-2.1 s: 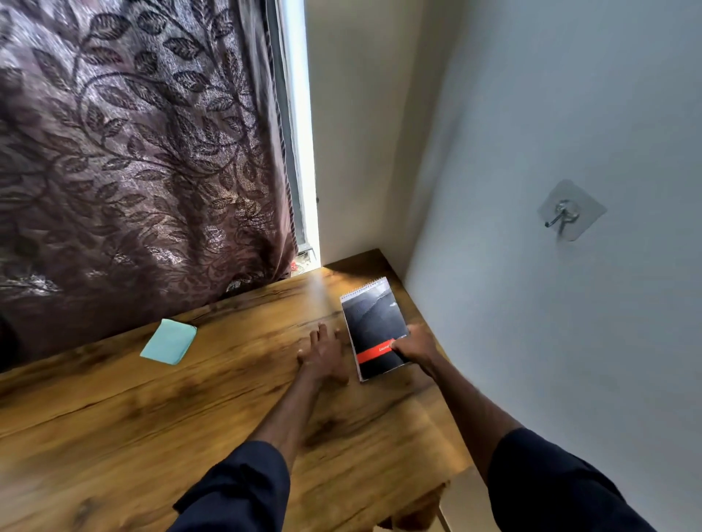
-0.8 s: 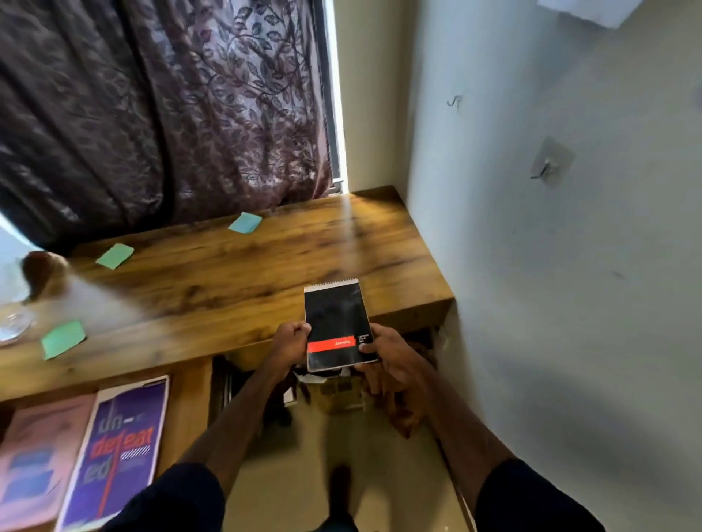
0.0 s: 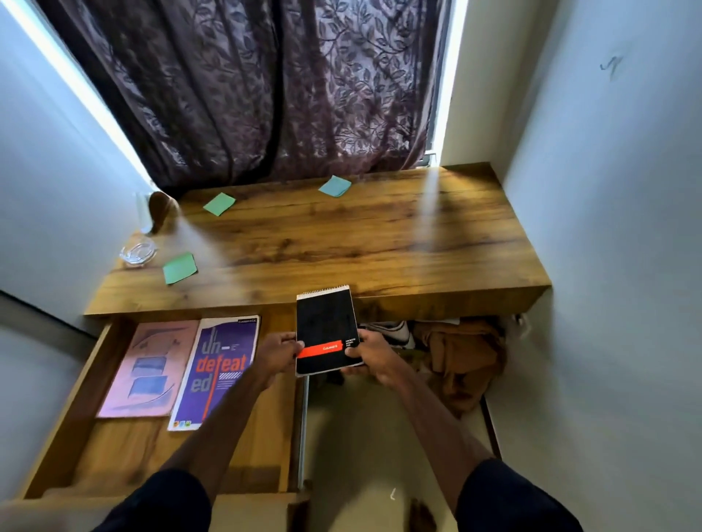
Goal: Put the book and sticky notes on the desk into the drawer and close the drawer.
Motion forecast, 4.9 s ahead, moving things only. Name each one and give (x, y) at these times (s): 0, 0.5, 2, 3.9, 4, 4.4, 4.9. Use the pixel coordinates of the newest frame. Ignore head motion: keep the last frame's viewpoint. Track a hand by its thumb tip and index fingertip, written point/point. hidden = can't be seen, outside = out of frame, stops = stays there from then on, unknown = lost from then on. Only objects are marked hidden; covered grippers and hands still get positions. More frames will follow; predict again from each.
black spiral notebook with red stripe: (328, 330) (272, 352) (272, 351) hidden hidden hidden hidden
blue sticky note pad: (335, 186) (335, 186) (335, 186) hidden (335, 207) (296, 225) (306, 236)
green sticky note pad: (219, 203) (219, 203) (219, 203) (219, 203) (219, 203) (222, 198) (246, 207)
left hand: (301, 345)/(301, 339) (218, 365)/(222, 373) (230, 376)/(234, 365) unknown
right hand: (347, 352)/(343, 336) (263, 360)/(267, 357) (270, 358)/(269, 345) unknown

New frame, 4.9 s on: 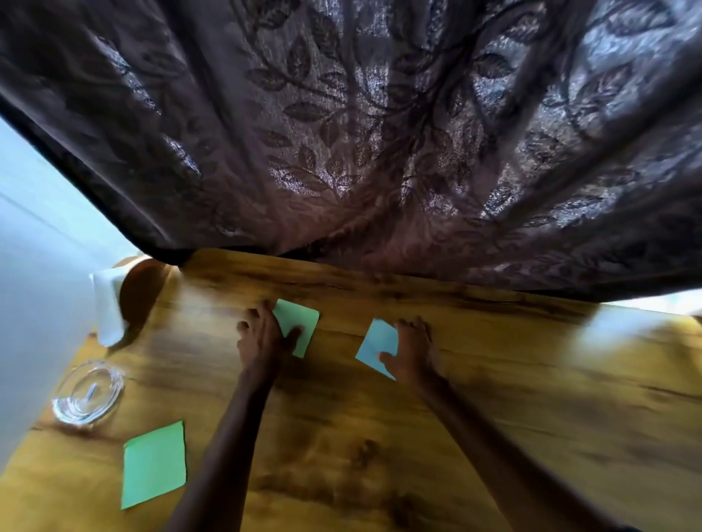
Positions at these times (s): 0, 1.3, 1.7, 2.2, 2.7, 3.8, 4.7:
blue sticky note pad: (380, 348) outside outside outside outside outside outside
green sticky note pad: (294, 326) outside outside outside outside outside outside
left hand: (303, 331)/(271, 307) outside outside outside outside outside outside
right hand: (377, 352)/(393, 323) outside outside outside outside outside outside

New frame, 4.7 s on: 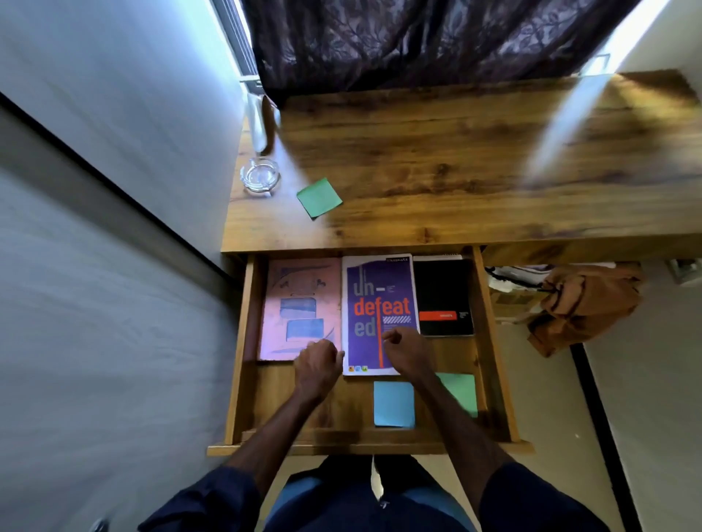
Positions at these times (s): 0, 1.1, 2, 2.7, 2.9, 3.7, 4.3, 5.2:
green sticky note pad: (319, 199) (323, 200) (323, 297) (306, 388) (303, 389) (309, 289) stops
wooden desk drawer: (367, 351) (367, 351) (367, 351) (367, 351) (367, 351) (367, 351) (365, 355) (366, 311)
left hand: (344, 349)/(333, 359) (316, 214)/(302, 193) (304, 297)/(310, 295) (291, 384)/(287, 382) (288, 385)/(283, 381) (354, 395)/(343, 417) (334, 414)/(354, 427) (321, 332)/(340, 357)
right hand: (391, 342)/(387, 338) (333, 232)/(351, 208) (340, 294)/(342, 290) (356, 374)/(359, 373) (360, 376)/(361, 375) (379, 415)/(370, 430) (408, 420)/(388, 420) (429, 338)/(400, 348)

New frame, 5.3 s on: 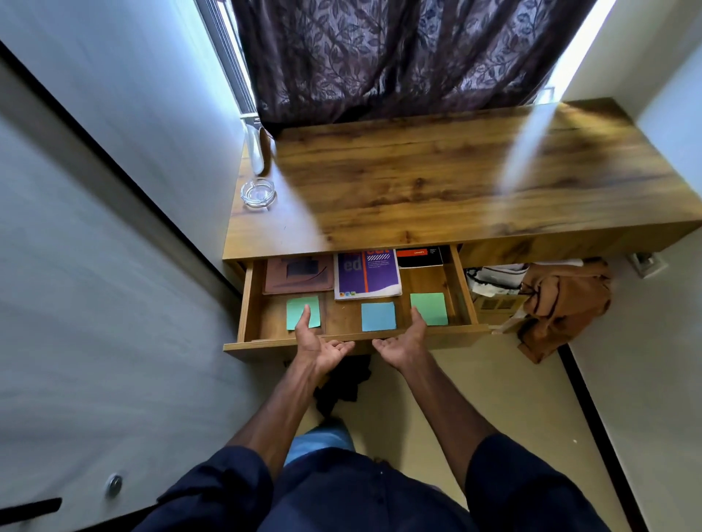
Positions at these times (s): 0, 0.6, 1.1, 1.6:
wooden desk drawer: (356, 301) (349, 266) (343, 256) hidden
left hand: (314, 303)/(332, 333) (310, 227)/(333, 271) (314, 209)/(329, 248) (375, 168)/(374, 194)
right hand: (412, 304)/(388, 321) (399, 241)/(381, 273) (401, 222)/(382, 254) (416, 180)/(399, 207)

